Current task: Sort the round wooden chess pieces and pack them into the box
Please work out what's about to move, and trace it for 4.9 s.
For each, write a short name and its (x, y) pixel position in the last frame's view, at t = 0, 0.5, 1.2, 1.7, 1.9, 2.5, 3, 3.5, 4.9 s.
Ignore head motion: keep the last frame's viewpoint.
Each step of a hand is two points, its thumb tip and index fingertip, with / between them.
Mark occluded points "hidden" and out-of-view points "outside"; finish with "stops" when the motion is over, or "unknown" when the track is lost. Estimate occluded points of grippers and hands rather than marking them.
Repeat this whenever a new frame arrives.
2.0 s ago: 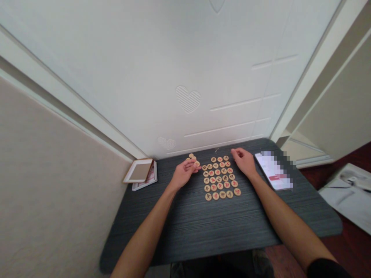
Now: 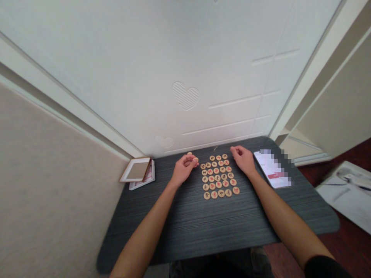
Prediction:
round wooden chess piece, red character: (196, 160) (196, 160) (206, 157) stops
left hand: (198, 160)/(195, 158) (198, 160)/(196, 158) (207, 157)/(206, 158) (207, 158)/(206, 156) (207, 157)/(206, 156) (206, 157)/(206, 157) (206, 158)/(207, 158) (190, 152)/(190, 154) (193, 167)/(196, 165)

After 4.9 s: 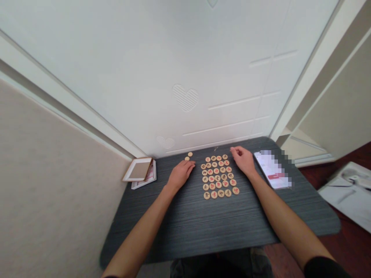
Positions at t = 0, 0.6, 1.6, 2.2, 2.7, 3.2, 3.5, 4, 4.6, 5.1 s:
left hand: (194, 167)/(196, 165) (198, 161)/(201, 158) (203, 159)/(202, 159) (203, 159)/(201, 160) (203, 159)/(202, 160) (203, 160)/(201, 160) (203, 160)/(201, 161) (203, 160)/(201, 162) (198, 159)/(200, 159) (195, 174)/(196, 172)

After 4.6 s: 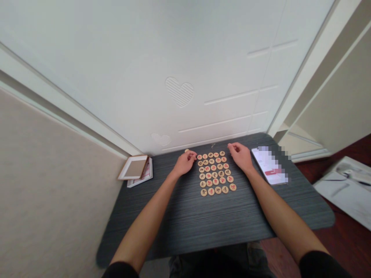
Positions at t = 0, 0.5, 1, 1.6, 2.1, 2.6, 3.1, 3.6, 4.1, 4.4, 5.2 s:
round wooden chess piece, red character: (187, 151) (187, 151) (187, 151) (187, 151) (187, 151) (187, 151) (187, 152) (187, 155) (186, 158) (185, 160) (189, 158)
left hand: (195, 156)/(197, 156) (191, 171)/(193, 170) (193, 174)/(195, 172) (201, 157)/(202, 155) (200, 157)/(202, 154) (186, 152)/(188, 147) (192, 154)/(189, 149) (192, 164)/(192, 161) (189, 163)/(189, 162) (188, 160)/(186, 161) (191, 158)/(191, 161)

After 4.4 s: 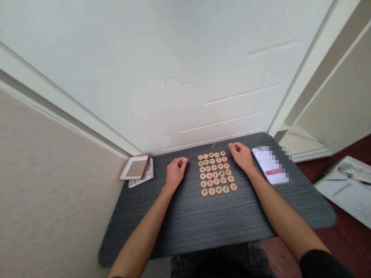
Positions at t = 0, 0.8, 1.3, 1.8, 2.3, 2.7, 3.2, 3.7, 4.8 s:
round wooden chess piece, red character: (186, 160) (190, 158) (193, 157) stops
round wooden chess piece, black character: hidden hidden hidden hidden hidden hidden (180, 166) (185, 166) (195, 165)
left hand: (189, 160)/(187, 161) (191, 158)/(192, 161) (195, 158)/(194, 160) (196, 155)/(195, 158) (195, 158)/(190, 161) (188, 160)/(188, 158) (191, 164)/(188, 164) (188, 167)/(188, 162) (192, 159)/(190, 156)

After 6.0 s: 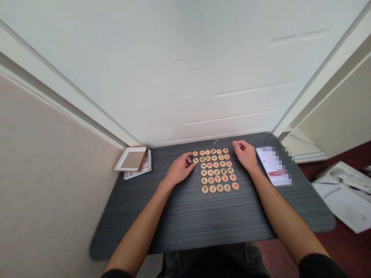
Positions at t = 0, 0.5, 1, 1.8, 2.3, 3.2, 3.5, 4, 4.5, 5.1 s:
round wooden chess piece, black character: (205, 189) (205, 189) (205, 189) (205, 189) (204, 191) (195, 187) (191, 167) stops
round wooden chess piece, red character: (213, 188) (213, 188) (213, 188) (213, 188) (213, 188) (213, 188) (213, 188) (213, 188) (211, 189) (192, 175)
round wooden chess piece, red character: (235, 185) (235, 185) (235, 185) (235, 185) (234, 187) (232, 187) (233, 187) (233, 186) (236, 192) (204, 201)
left hand: (195, 165)/(193, 155) (192, 188)/(194, 178) (189, 201)/(192, 192) (197, 193)/(201, 180) (200, 200)/(206, 189) (191, 200)/(199, 194) (189, 185)/(195, 172) (190, 186)/(196, 172) (204, 206)/(212, 195) (186, 192)/(194, 186)
right hand: (234, 142)/(233, 146) (233, 144)/(233, 148) (243, 180)/(242, 175) (236, 182)/(235, 178) (237, 182)/(235, 179) (229, 201)/(225, 190) (229, 201)/(226, 189) (231, 200)/(228, 191) (235, 207)/(232, 197) (207, 213)/(199, 208)

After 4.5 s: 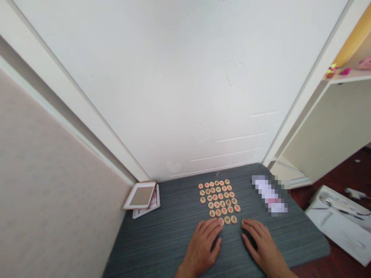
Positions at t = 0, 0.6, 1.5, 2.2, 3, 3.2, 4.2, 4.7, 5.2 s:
round wooden chess piece, red character: (221, 222) (203, 207) stops
round wooden chess piece, black character: (227, 220) (227, 220) (227, 220) (214, 228) (209, 227) (209, 227) (208, 226) (200, 229) (188, 211)
round wooden chess piece, black character: (234, 219) (234, 219) (234, 219) (235, 224) (235, 226) (236, 226) (237, 224) (240, 222) (248, 202)
round wooden chess piece, red character: (244, 222) (217, 234) (206, 216) stops
left hand: (218, 239)/(225, 227) (200, 225)/(207, 218) (197, 223)/(202, 219) (216, 244)/(221, 236) (209, 229)/(206, 212) (208, 231)/(208, 217) (207, 233)/(209, 230) (200, 233)/(201, 232) (188, 216)/(190, 213)
right hand: (245, 238)/(241, 227) (221, 247)/(214, 242) (223, 232)/(217, 228) (238, 234)/(234, 228) (239, 231)/(235, 221) (239, 232)/(235, 224) (240, 232)/(236, 226) (243, 229)/(241, 224) (248, 207)/(248, 202)

